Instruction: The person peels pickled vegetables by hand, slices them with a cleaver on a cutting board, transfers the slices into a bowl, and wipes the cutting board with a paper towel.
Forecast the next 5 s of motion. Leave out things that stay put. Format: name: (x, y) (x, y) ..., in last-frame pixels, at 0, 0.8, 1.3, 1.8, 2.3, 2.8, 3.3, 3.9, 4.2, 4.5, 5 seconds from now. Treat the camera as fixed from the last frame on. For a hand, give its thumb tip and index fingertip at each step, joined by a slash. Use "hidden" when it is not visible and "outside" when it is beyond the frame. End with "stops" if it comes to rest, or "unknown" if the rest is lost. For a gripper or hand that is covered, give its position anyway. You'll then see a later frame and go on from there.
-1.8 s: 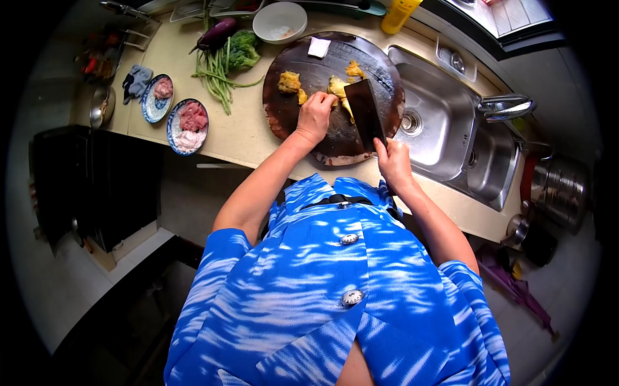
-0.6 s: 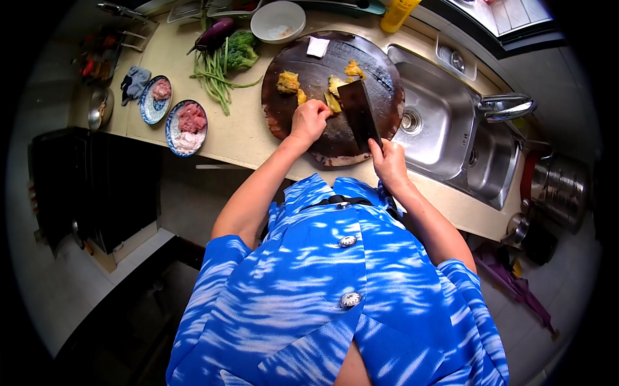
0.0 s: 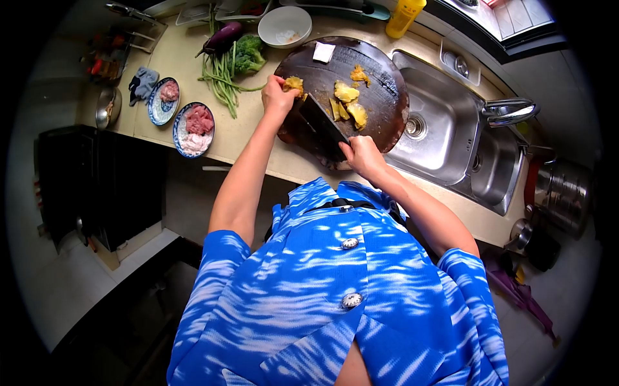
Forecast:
cleaver with wooden handle: (324, 125) (347, 110) (337, 112) (324, 92) (331, 111) (326, 91) (320, 110) (320, 108) (319, 111) (317, 93) (327, 116)
brownish-yellow pickled vegetable chunk: (293, 86) (324, 111) (322, 116) (326, 117) (322, 117) (326, 117) (318, 119) (323, 120) (317, 120) (322, 119) (319, 123)
left hand: (298, 92)/(282, 83) (316, 119)/(314, 107) (323, 118)/(324, 112) (320, 122)/(322, 115) (321, 121)/(324, 114) (319, 123)/(322, 117) stops
right hand: (340, 144)/(349, 150) (362, 134)/(369, 143) (366, 144)/(366, 145) (345, 122)/(346, 126) (361, 143)/(359, 144) (341, 115)/(349, 121) (351, 141)/(350, 142) (347, 135)/(353, 139) (348, 141)/(349, 142) (333, 117)/(342, 123) (355, 144)/(357, 146)

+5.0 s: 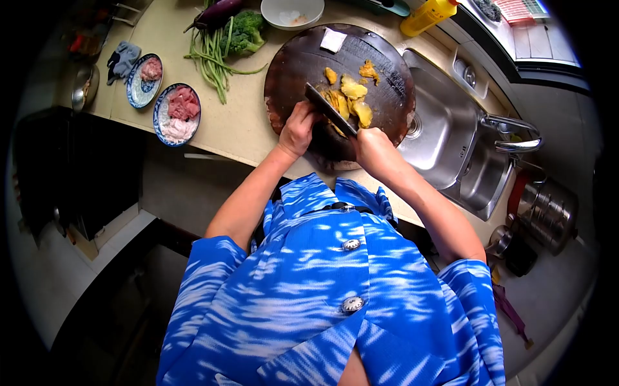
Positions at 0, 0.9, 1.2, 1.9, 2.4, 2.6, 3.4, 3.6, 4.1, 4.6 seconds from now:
cleaver with wooden handle: (331, 111) (324, 103) (312, 80) (357, 74) (386, 72) (392, 78) (363, 135) (361, 140) (377, 132) (373, 124)
pile of yellow pickled vegetable pieces: (350, 98) (350, 98) (350, 98) (350, 98) (350, 98) (364, 102) (358, 97) (381, 100) (375, 103) (353, 93)
brownish-yellow pickled vegetable chunk: (320, 118) (318, 117) (322, 115) (341, 108) hidden hidden hidden hidden hidden hidden
left hand: (316, 117)/(321, 112) (313, 119)/(317, 115) (313, 120)/(318, 115) (332, 114)/(336, 105) (343, 117)/(345, 103) (345, 116)/(347, 104) (322, 86)/(322, 82) (359, 122)/(368, 113) (339, 94)/(345, 84) (331, 82)/(332, 82)
right hand: (358, 145)/(360, 147) (344, 130)/(353, 137) (326, 106)/(338, 114) (364, 101)/(367, 110) (387, 96)/(385, 115) (394, 105)/(394, 118) (399, 151)/(392, 137) (392, 149)/(387, 137) (407, 156)/(408, 145) (381, 152)/(386, 162)

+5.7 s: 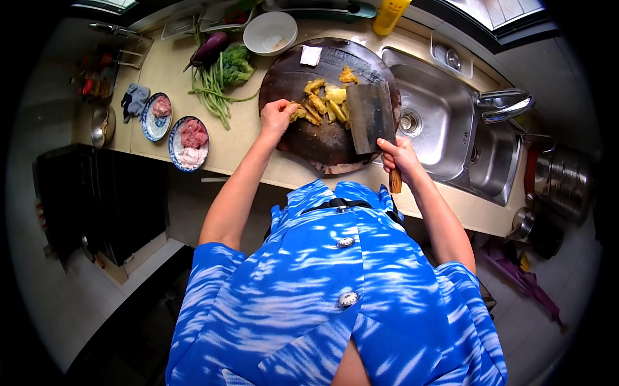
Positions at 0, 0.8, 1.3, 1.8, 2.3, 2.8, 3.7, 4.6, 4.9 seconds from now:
cleaver with wooden handle: (371, 118) (386, 126) (368, 120) (363, 117) (375, 122) (376, 123) (327, 135) (339, 127) (338, 127)
pile of yellow pickled vegetable pieces: (325, 103) (329, 104) (336, 106) (337, 110) (334, 110) (337, 113) (336, 106) stops
left hand: (294, 105)/(292, 109) (302, 99)/(299, 96) (336, 114)/(320, 82) (331, 116)/(326, 110) (318, 96)/(312, 84) (343, 102)/(346, 91) (270, 90)/(278, 91) (308, 131)/(305, 112) (305, 129)/(301, 113)
right hand: (378, 139)/(387, 149) (390, 147)/(396, 157) (370, 140)/(376, 150) (367, 138)/(371, 147) (379, 144)/(385, 156) (379, 143)/(383, 154) (348, 155)/(352, 154) (355, 151)/(359, 151) (354, 147)/(361, 151)

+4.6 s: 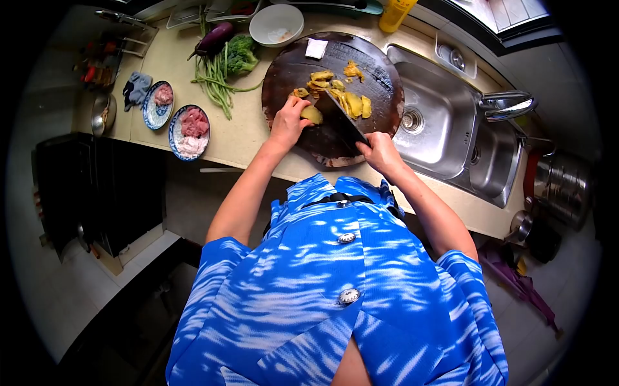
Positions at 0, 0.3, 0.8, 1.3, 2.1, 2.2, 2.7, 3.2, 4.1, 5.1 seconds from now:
cleaver with wooden handle: (342, 121) (341, 120) (339, 116) (327, 115) (316, 112) (318, 113) (307, 108) (376, 107) (348, 135) (348, 123)
left hand: (311, 123)/(309, 104) (308, 121)/(305, 105) (304, 118)/(306, 108) (307, 119)/(311, 112) (303, 122)/(308, 115) (303, 122)/(308, 115) (302, 122)/(310, 114) (333, 110)/(340, 101) (296, 107)/(295, 99) (326, 133)/(332, 127)
right hand: (358, 145)/(362, 145) (357, 140)/(363, 146) (359, 140)/(365, 144) (356, 139)/(359, 139) (352, 139)/(353, 137) (354, 139)/(354, 139) (334, 130)/(339, 132) (381, 131)/(383, 143) (370, 154)/(378, 158) (373, 153)/(376, 153)

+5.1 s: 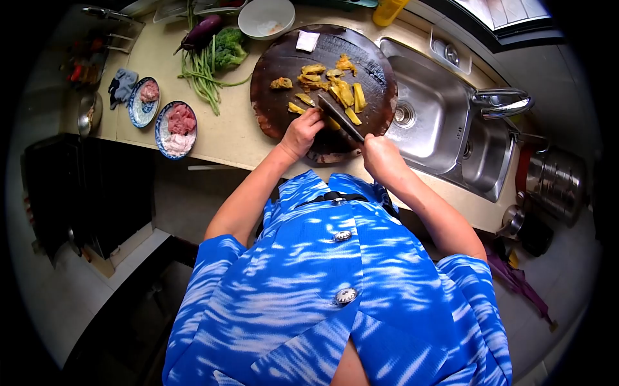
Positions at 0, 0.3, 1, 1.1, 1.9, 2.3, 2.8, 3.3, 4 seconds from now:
cleaver with wooden handle: (340, 118) (336, 110) (325, 115) (331, 114) (374, 114) (357, 108) (340, 98) (311, 16) outside
pile of yellow pickled vegetable pieces: (335, 93) (335, 93) (335, 93) (335, 93) (328, 100) (317, 99) (322, 93) (292, 22) (262, 11)
left hand: (317, 128)/(324, 122) (318, 128)/(324, 124) (320, 130)/(326, 124) (320, 131)/(326, 125) (298, 86)/(296, 83) (301, 125)/(284, 77) (323, 121)/(310, 76) (295, 42)/(279, 8) (281, 22)/(283, 7)
right hand: (366, 148)/(369, 149) (355, 134)/(362, 140) (349, 142)/(351, 146) (347, 141)/(352, 146) (376, 132)/(384, 146) (359, 128)/(367, 140) (339, 120)/(347, 131) (310, 37)/(317, 46) (293, 12)/(298, 26)

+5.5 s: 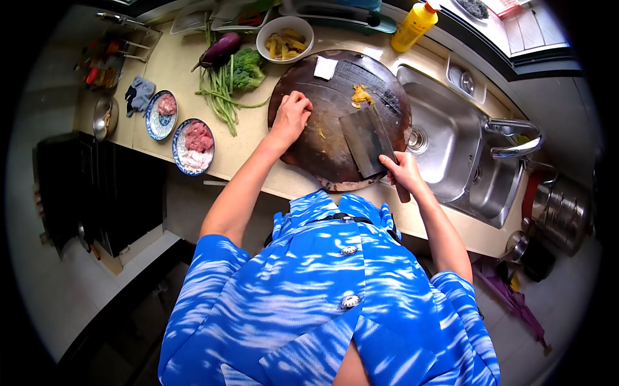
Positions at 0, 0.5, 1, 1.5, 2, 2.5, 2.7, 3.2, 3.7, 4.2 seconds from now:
orange-yellow vegetable peel scraps: (362, 96) (362, 96) (359, 92) (377, 81) (373, 86) (380, 103) (360, 110) (376, 133) (354, 140) hidden
left hand: (308, 115)/(308, 109) (321, 140)/(324, 135) (317, 130)/(320, 127) (302, 44)/(302, 40) (356, 108)/(360, 99) (347, 90)/(343, 87) (345, 106)/(348, 102) (322, 137)/(320, 132) (346, 134)/(343, 132) (324, 83)/(306, 64)
right hand: (379, 158)/(386, 169) (383, 151)/(394, 149) (357, 95)/(362, 80) (377, 83)/(378, 79) (373, 82)/(367, 79) (372, 90)/(370, 96) (351, 93)/(343, 99) (363, 118)/(359, 119) (352, 118)/(343, 130) (362, 127)/(358, 135)

